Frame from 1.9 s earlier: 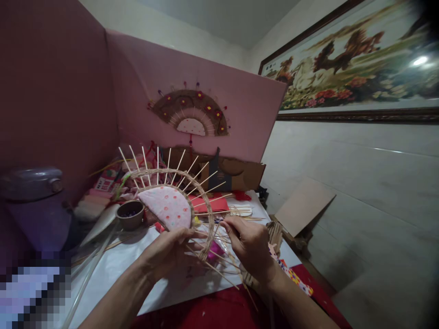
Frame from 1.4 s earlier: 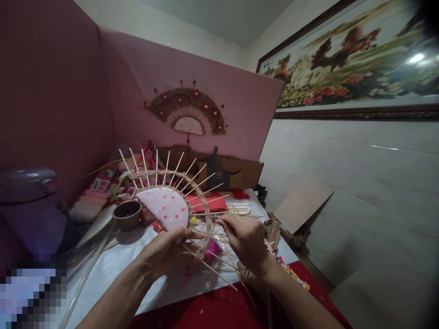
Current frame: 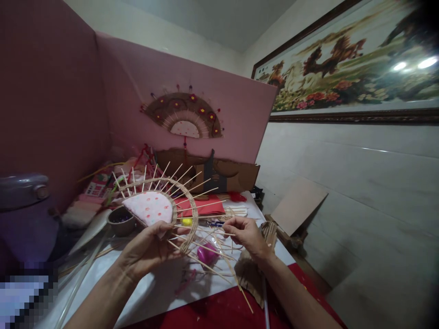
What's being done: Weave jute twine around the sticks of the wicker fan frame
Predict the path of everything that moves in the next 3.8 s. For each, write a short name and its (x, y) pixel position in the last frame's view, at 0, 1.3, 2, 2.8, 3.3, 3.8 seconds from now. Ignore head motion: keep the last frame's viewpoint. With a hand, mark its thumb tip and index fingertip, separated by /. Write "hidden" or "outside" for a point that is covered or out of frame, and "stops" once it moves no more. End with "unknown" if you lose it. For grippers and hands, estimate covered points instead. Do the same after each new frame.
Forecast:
wicker fan frame with pink dotted center: (159, 204) (169, 204) (182, 209) (174, 207) (182, 211) (178, 210)
jute twine: (219, 228) (230, 218) (219, 213) (233, 216) (217, 220) (214, 217)
left hand: (176, 228)/(184, 228) (180, 238)/(188, 241) (188, 252)/(204, 244) (174, 242)/(194, 227) (174, 251)/(200, 235) (169, 253)/(193, 224)
right hand: (223, 226)/(225, 230) (236, 217)/(235, 219) (222, 213)/(222, 215) (235, 213)/(238, 216) (215, 218)/(217, 223) (213, 216)/(215, 221)

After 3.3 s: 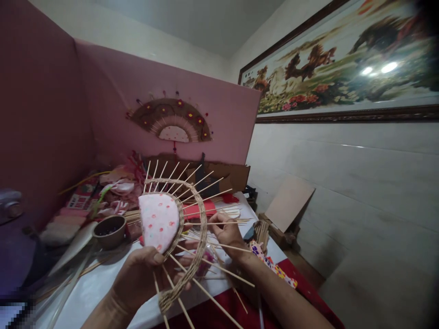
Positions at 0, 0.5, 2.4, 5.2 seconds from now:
wicker fan frame with pink dotted center: (171, 218) (167, 218) (179, 232) (169, 228)
left hand: (164, 260)/(190, 241) (158, 262)/(183, 230) (153, 247)/(176, 241) (151, 251)/(158, 242)
right hand: (206, 222)/(209, 227) (204, 220)/(207, 225) (217, 219)/(216, 220) (202, 233)/(196, 239)

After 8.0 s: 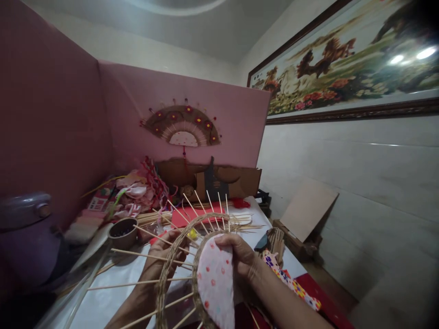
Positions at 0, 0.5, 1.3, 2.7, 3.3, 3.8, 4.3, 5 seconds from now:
wicker fan frame with pink dotted center: (204, 270) (211, 272) (219, 263) (233, 251) (230, 248) (229, 249) (231, 248) (238, 244)
jute twine: (174, 243) (181, 248) (190, 239) (179, 233) (188, 240) (191, 245) (184, 241) (201, 246)
left hand: (189, 243)/(184, 234) (195, 242)/(190, 242) (191, 246)/(192, 238) (175, 239)/(178, 238) (185, 248)/(189, 247) (189, 253)/(192, 253) (181, 246)/(183, 253) (160, 257)/(198, 251)
right hand: (217, 244)/(212, 240) (220, 230)/(219, 239) (227, 224)/(227, 232) (238, 215)/(242, 219) (240, 214)/(244, 217) (239, 216)/(244, 219) (239, 214)/(245, 219) (245, 213)/(246, 215)

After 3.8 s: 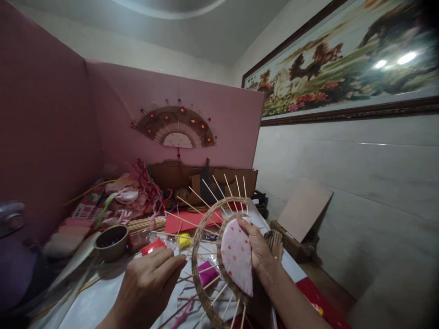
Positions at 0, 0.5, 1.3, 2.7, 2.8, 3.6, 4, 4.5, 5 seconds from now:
wicker fan frame with pink dotted center: (226, 256) (227, 255) (235, 250) (228, 254) (227, 254) (226, 254) (224, 255) (224, 255) (230, 246)
jute twine: (184, 254) (177, 250) (194, 256) (190, 260) (189, 258) (193, 261) (190, 263) (189, 262) (185, 252)
left hand: (181, 264)/(186, 263) (173, 257)/(175, 264) (146, 274)/(192, 261) (184, 270)/(191, 264) (185, 272)/(192, 261) (186, 267)/(195, 271) (180, 271)/(187, 276) (179, 271)/(187, 272) (181, 265)/(185, 260)
right hand: (236, 220)/(240, 223) (236, 218)/(241, 223) (242, 216)/(243, 219) (239, 218)/(244, 221) (239, 218)/(244, 220) (238, 217)/(243, 221) (237, 217)/(243, 223) (238, 217)/(243, 222) (244, 214)/(246, 219)

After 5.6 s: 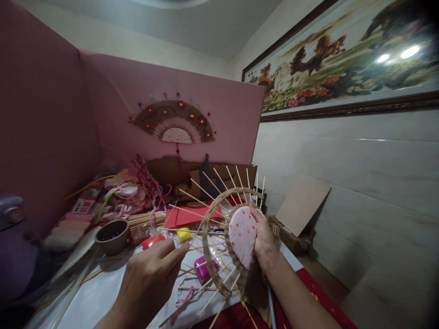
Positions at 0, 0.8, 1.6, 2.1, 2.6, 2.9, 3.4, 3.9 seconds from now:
wicker fan frame with pink dotted center: (230, 237) (234, 237) (233, 236) (239, 233) (239, 232) (238, 234) (235, 234) hidden
jute twine: (190, 243) (197, 251) (200, 253) (206, 252) (202, 255) (197, 257) stops
left hand: (182, 256)/(189, 250) (175, 245)/(197, 252) (194, 267)/(200, 255) (196, 274)/(209, 256) (191, 275)/(205, 258) (184, 271)/(196, 260) (192, 267)/(188, 272) (195, 263)/(198, 264)

